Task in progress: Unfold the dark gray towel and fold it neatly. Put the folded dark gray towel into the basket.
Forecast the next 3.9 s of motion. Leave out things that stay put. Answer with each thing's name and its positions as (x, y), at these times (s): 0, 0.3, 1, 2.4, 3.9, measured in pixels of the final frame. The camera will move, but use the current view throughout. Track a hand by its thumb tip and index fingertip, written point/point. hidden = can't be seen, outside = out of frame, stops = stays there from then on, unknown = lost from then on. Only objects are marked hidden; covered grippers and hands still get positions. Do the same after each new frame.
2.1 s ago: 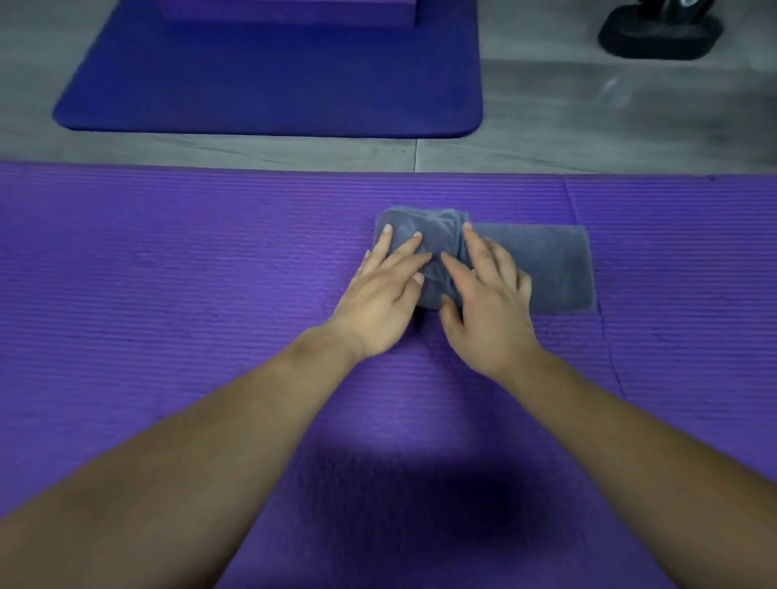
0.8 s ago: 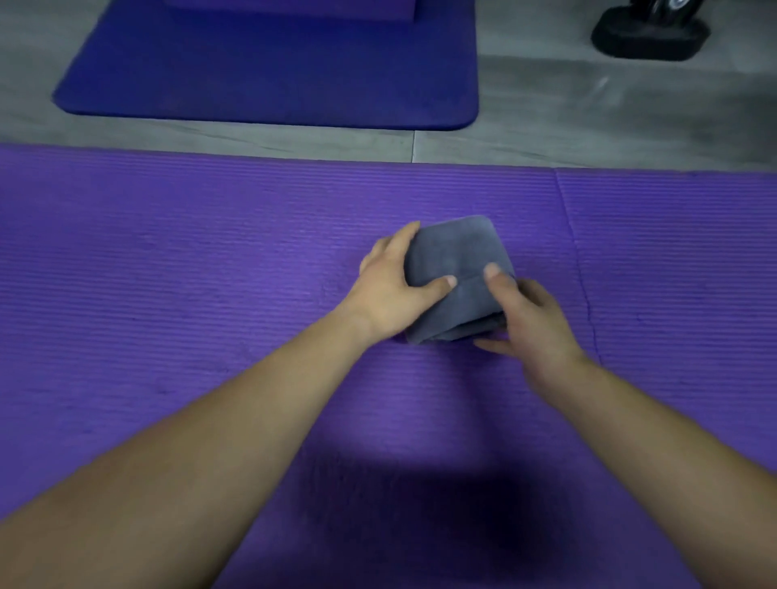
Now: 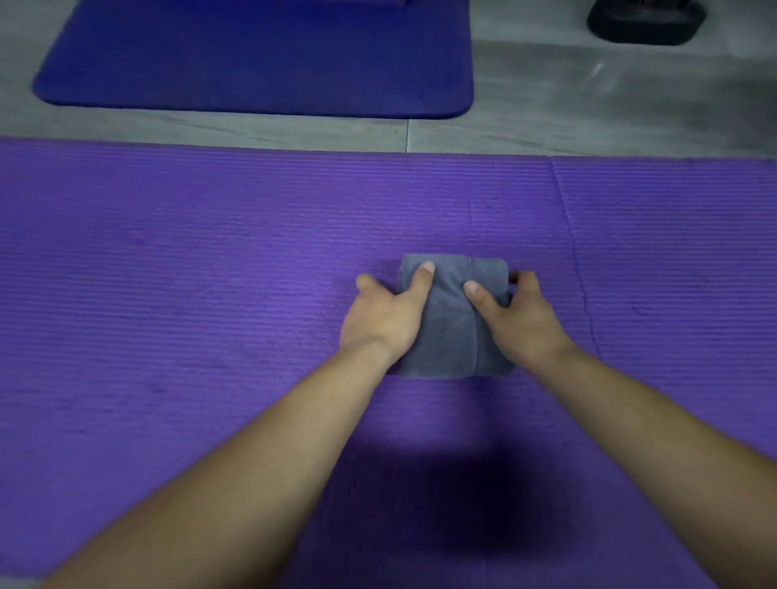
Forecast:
dark gray towel: (452, 317) (451, 316) hidden hidden outside

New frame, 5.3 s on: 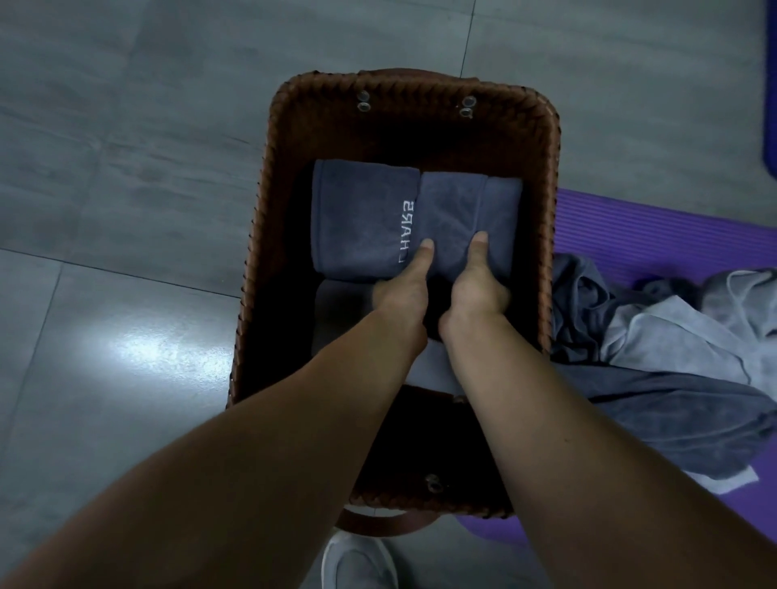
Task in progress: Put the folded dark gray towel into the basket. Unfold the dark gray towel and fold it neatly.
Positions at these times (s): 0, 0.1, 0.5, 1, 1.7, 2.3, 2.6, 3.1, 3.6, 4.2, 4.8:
dark gray towel with white logo: (662, 413) (662, 413) (662, 413) (662, 413) (662, 413) (662, 413) (662, 413) (662, 413) (662, 413) (662, 413) (630, 402)
left hand: (447, 240)/(432, 257) (438, 253)/(438, 261) (440, 236)/(423, 268) (441, 253)/(405, 282) (440, 259)/(434, 286) (406, 233)/(434, 256) (415, 229)/(425, 261) (430, 251)/(410, 280) (424, 270)/(421, 295) (634, 392)/(597, 336) (666, 438)/(639, 405)

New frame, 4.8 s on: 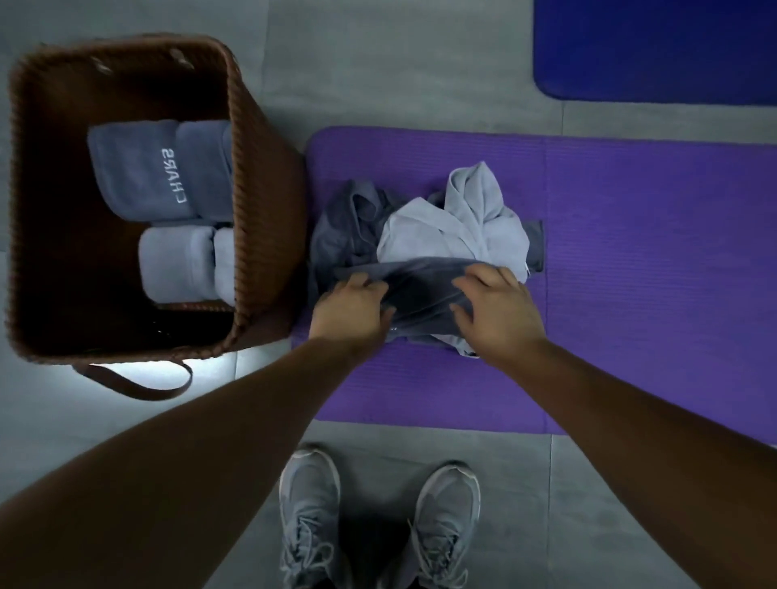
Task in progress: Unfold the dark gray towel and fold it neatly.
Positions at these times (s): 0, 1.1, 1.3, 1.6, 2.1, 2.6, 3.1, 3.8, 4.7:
dark gray towel with white logo: (419, 295) (462, 321) (531, 349) (730, 373) outside outside outside outside outside
left hand: (392, 304)/(384, 286) (455, 287)/(453, 298) (571, 287)/(566, 302) outside outside outside outside outside outside
right hand: (456, 307)/(458, 284) (522, 309)/(532, 325) (643, 325)/(671, 350) outside outside outside outside outside outside

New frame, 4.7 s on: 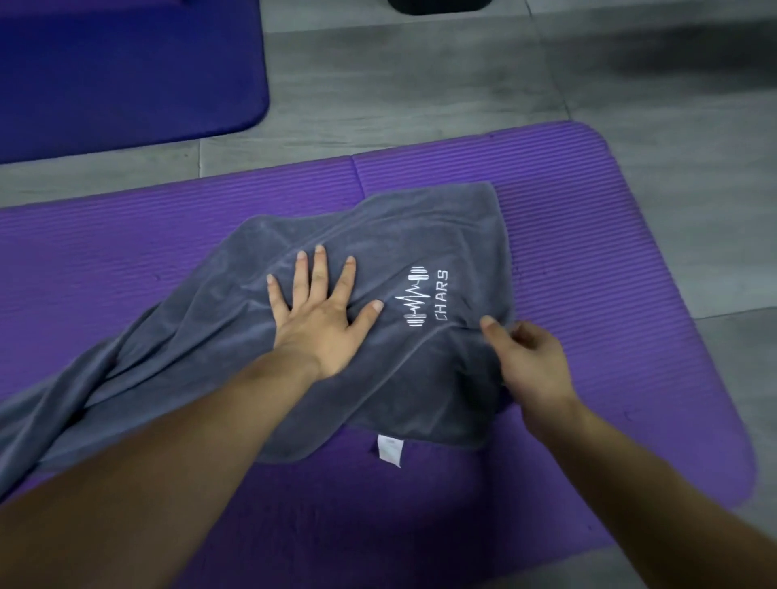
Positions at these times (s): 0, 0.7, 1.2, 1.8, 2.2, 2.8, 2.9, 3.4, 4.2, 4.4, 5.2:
dark gray towel with white logo: (255, 334) (282, 349) (270, 356) (284, 386) (239, 387) (158, 389) (161, 385) (162, 384) (154, 386) (144, 386) (101, 396)
left hand: (378, 299)/(350, 255) (401, 327)/(364, 280) (401, 334)/(360, 285) (148, 342)/(137, 336) (121, 320)/(105, 326) (22, 264)/(12, 267) (25, 265)/(10, 265) (33, 274)/(22, 285) (18, 284)/(29, 278) outside/(20, 277) outside
right hand: (481, 318)/(496, 349) (521, 383)/(526, 403) (532, 362)/(557, 354) (203, 300)/(203, 291) (133, 302)/(144, 287) (47, 262)/(59, 262) (50, 258)/(56, 256) (34, 250)/(77, 264) (27, 276)/(34, 265) (8, 261)/(22, 265) outside

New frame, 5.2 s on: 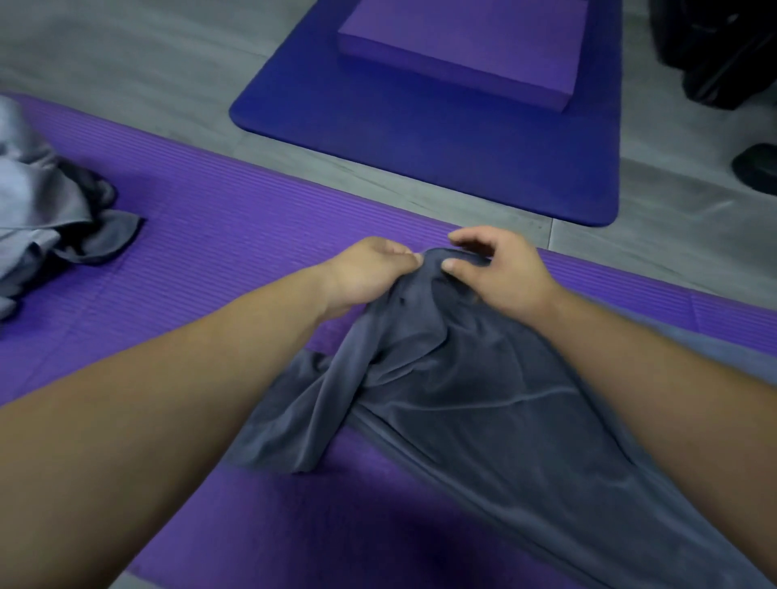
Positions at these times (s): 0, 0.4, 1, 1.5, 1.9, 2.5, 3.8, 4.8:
dark gray towel with white logo: (498, 413) (487, 409) (485, 402) (482, 400) (473, 405) (459, 405) (416, 397) (373, 371)
left hand: (420, 260)/(420, 281) (413, 278)/(402, 273) (399, 246)/(405, 260) (383, 231)/(384, 261) (374, 233)/(385, 262) (345, 245)/(361, 272) (303, 266)/(300, 269) (243, 273)/(241, 274)
right hand: (445, 263)/(447, 244) (411, 263)/(412, 266) (408, 237)/(410, 249) (415, 231)/(419, 245) (374, 252)/(373, 242) (358, 256)/(360, 253) (321, 245)/(325, 247) (243, 215)/(247, 218)

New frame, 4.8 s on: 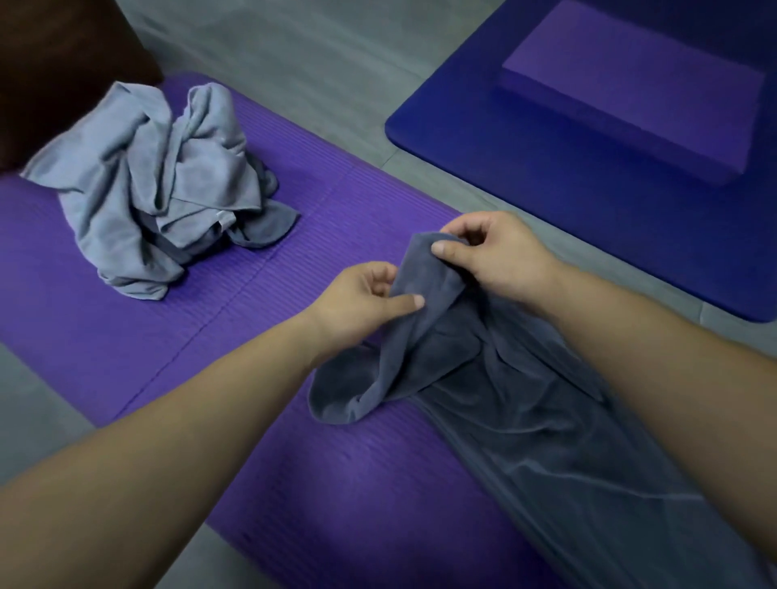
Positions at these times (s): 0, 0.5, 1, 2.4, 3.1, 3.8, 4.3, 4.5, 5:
dark gray towel with white logo: (546, 437) (546, 426) (527, 425) (462, 437) (465, 431) (468, 427) (465, 440) (465, 444) (467, 429)
left hand: (423, 301)/(409, 298) (385, 290)/(370, 297) (334, 356)/(333, 381) (281, 398)/(257, 362) (300, 418)/(289, 360) (300, 441)/(303, 392) (296, 415)/(296, 416) (290, 424)/(294, 427) (273, 420)/(241, 402)
right hand: (436, 246)/(436, 249) (447, 212)/(450, 217) (461, 188)/(464, 192) (370, 274)/(378, 285) (408, 246)/(419, 247) (378, 283)/(389, 254) (359, 334)/(359, 320) (371, 319)/(368, 318) (380, 259)/(386, 252)

